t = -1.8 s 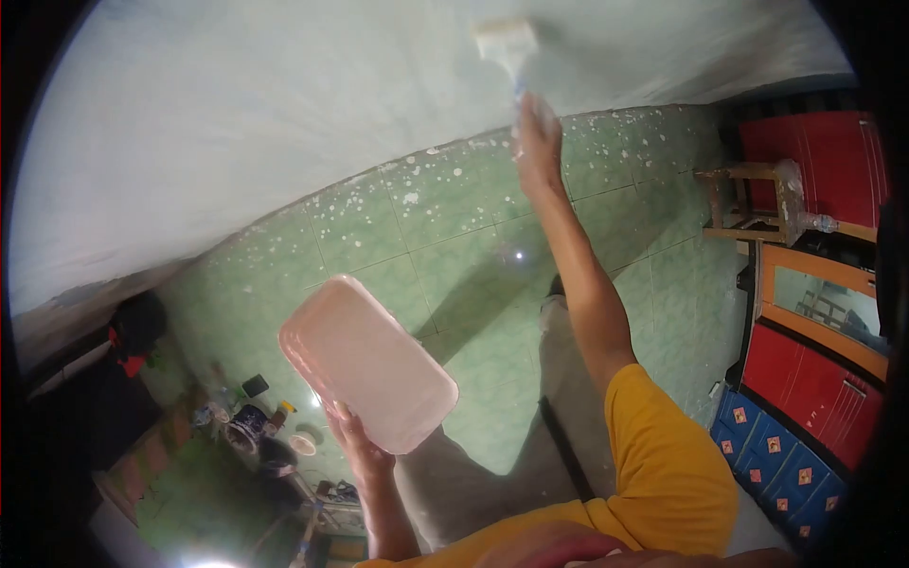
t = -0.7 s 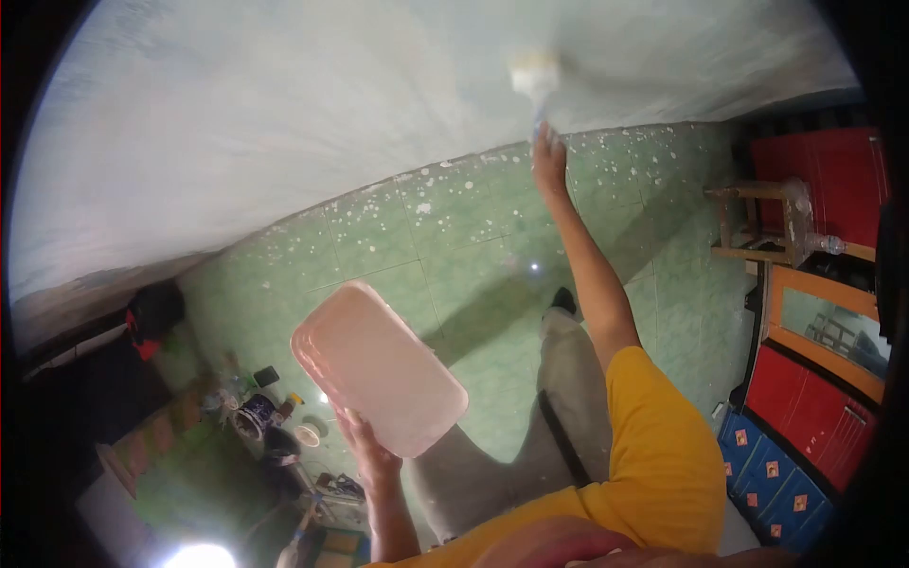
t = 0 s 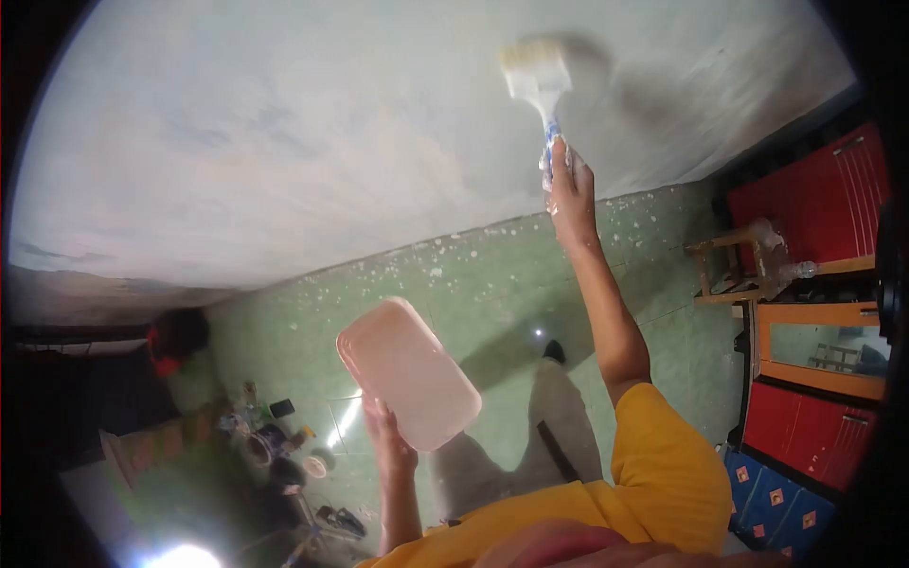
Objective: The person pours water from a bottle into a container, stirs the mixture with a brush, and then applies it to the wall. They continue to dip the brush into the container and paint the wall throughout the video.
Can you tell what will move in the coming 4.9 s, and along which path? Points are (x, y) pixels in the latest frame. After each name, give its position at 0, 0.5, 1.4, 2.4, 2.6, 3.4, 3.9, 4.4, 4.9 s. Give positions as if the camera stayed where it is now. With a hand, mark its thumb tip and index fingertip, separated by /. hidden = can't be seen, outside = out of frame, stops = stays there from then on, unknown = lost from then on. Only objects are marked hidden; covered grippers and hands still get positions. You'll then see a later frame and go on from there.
pink plastic paint container: (409, 373) (299, 411) (242, 412) (199, 408) (180, 419) (151, 414) (187, 408) (264, 419) (321, 421)
paintbrush with blue handle: (545, 106) (501, 169) (468, 185) (411, 173) (297, 83) (355, 206) (212, 530) (323, 518) (496, 363)
left hand: (378, 407)/(377, 376) (263, 450)/(272, 401) (221, 455)/(222, 412) (173, 436)/(182, 403) (156, 447)/(171, 406) (127, 433)/(150, 397) (166, 432)/(187, 392) (242, 459)/(245, 401) (291, 453)/(294, 405)
right hand: (558, 139)/(546, 167) (502, 177)/(494, 202) (469, 197)/(466, 217) (412, 180)/(407, 209) (306, 95)/(308, 145) (359, 227)/(359, 241) outside (365, 549)/(392, 529) (619, 339)/(562, 347)

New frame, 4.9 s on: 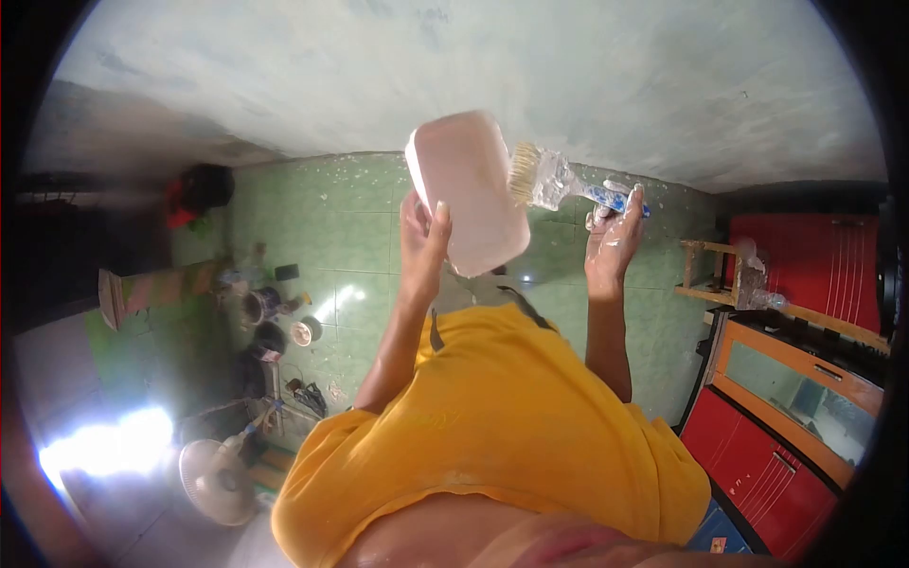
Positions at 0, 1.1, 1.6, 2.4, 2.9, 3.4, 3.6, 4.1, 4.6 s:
pink plastic paint container: (467, 192) (438, 208) (439, 217) (431, 222) (442, 208) (445, 209) (448, 206) (437, 202) (410, 212)
paintbrush with blue handle: (577, 187) (513, 103) (507, 151) (515, 141) (521, 130) (522, 150) (522, 155) (533, 92) (510, 124)
left hand: (447, 203)/(434, 187) (423, 214)/(417, 210) (429, 219)/(418, 218) (417, 226)/(408, 223) (429, 210)/(423, 207) (434, 212)/(421, 211) (438, 207)/(426, 204) (420, 208)/(414, 203) (389, 222)/(386, 214)
right hand: (640, 190)/(612, 188) (514, 119)/(507, 127) (504, 159)/(500, 166) (514, 152)/(510, 160) (525, 138)/(517, 147) (519, 159)/(515, 166) (523, 156)/(516, 164) (531, 108)/(522, 120) (514, 127)/(506, 138)

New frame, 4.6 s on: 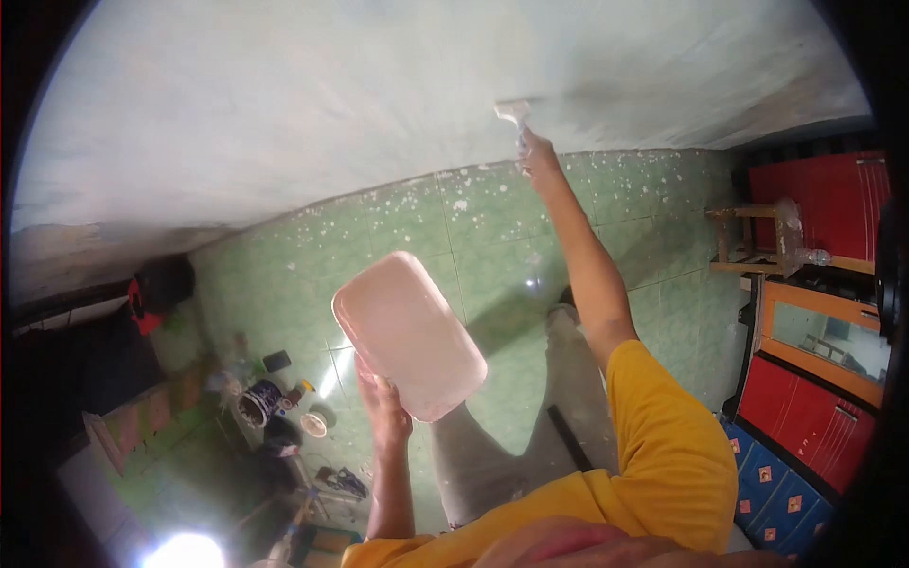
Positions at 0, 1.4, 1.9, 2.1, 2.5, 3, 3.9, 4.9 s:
pink plastic paint container: (409, 335) (235, 435) (165, 478) (143, 488) (115, 478) (65, 423) (102, 316) (70, 326)
paintbrush with blue handle: (518, 124) outside outside hidden (449, 73) hidden (89, 319) outside
left hand: (381, 380)/(368, 340) (200, 485)/(208, 412) (151, 515)/(148, 455) (132, 524)/(132, 459) unknown
right hand: (526, 127)/(517, 146) outside/(495, 30) outside unknown

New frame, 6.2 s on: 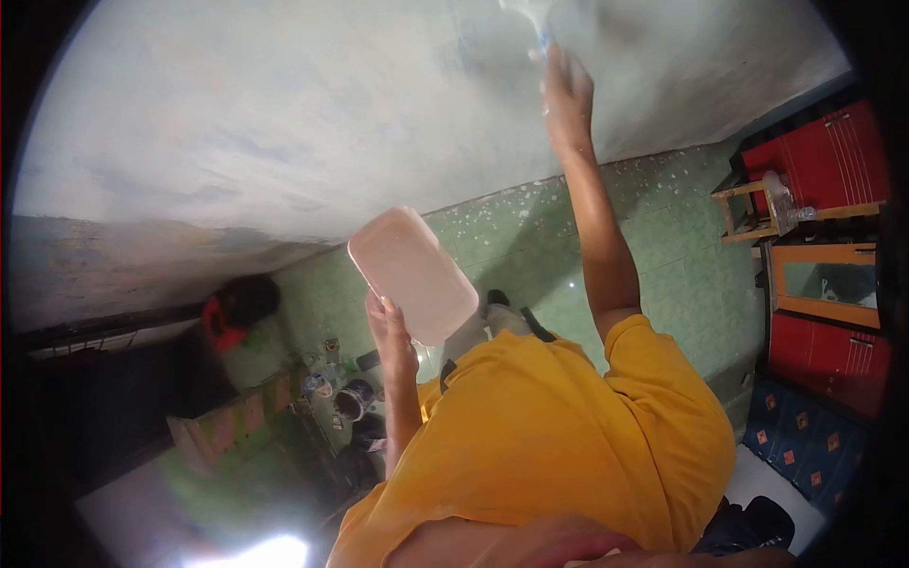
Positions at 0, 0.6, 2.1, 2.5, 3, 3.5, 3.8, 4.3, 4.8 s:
pink plastic paint container: (413, 275) (403, 274) (345, 317) (342, 322) stops
paintbrush with blue handle: (541, 27) (524, 122) (471, 15) (480, 134) outside (476, 122) outside (463, 140) (432, 106)
left hand: (390, 305)/(389, 279) (380, 306)/(378, 282) (321, 347)/(328, 316) stops
right hand: (552, 52)/(534, 64) (526, 133)/(521, 152) (484, 39)/(471, 66) (482, 143)/(478, 165) outside/(460, 1) (477, 126)/(472, 145) outside/(448, 20) (467, 153)/(462, 173) (430, 100)/(426, 115)

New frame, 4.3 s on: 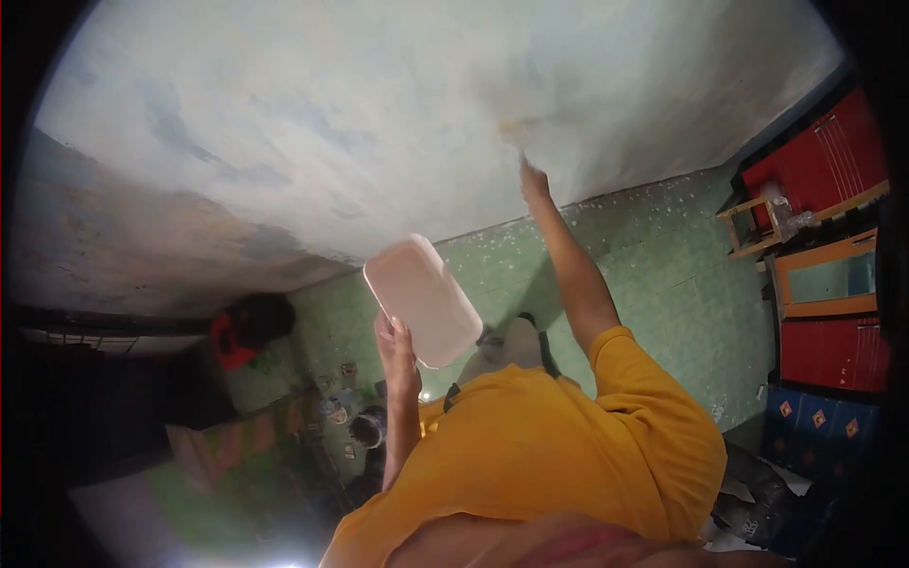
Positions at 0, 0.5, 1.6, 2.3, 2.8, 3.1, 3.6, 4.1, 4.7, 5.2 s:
pink plastic paint container: (423, 300) (422, 292) (602, 240) (609, 258) (603, 241) (608, 250) (603, 270) (554, 239) (556, 237) (543, 237)
paintbrush with blue handle: (518, 145) (542, 83) (657, 242) (668, 207) (662, 205) (666, 215) (674, 153) (608, 103) (630, 69) outside
left hand: (400, 322)/(394, 301) (400, 314)/(396, 294) (615, 259)/(565, 244) (610, 276)/(571, 260) (597, 263)/(565, 252) (602, 275)/(564, 250) (589, 303)/(555, 270) (543, 260)/(509, 242) (542, 259)/(511, 240) (530, 260)/(498, 242)
right hand: (522, 157)/(516, 176) (545, 76)/(531, 93) (672, 231)/(672, 231) (713, 199)/(693, 199) (692, 195)/(687, 201) (688, 206)/(676, 206) (691, 154)/(681, 147) (620, 114)/(606, 99) (640, 82)/(631, 63) (711, 4)/outside

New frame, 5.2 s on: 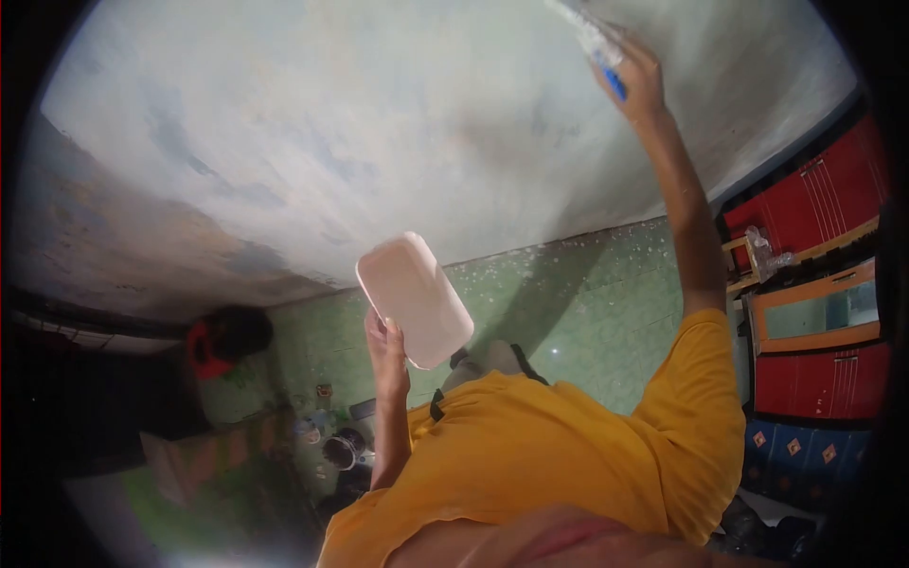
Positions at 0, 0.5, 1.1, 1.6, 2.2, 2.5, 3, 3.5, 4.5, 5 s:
paintbrush with blue handle: (595, 40) (513, 122) (485, 158) (454, 127) (467, 55) (478, 150) (516, 77) outside (498, 128) (519, 214)
right hand: (593, 54)/(590, 30) (524, 127)/(499, 115) (494, 162)/(476, 150) (470, 137)/(462, 130) (482, 72)/(463, 49) (492, 159)/(472, 146) (526, 99)/(514, 74) outside (513, 139)/(498, 118) (523, 206)/(523, 203)

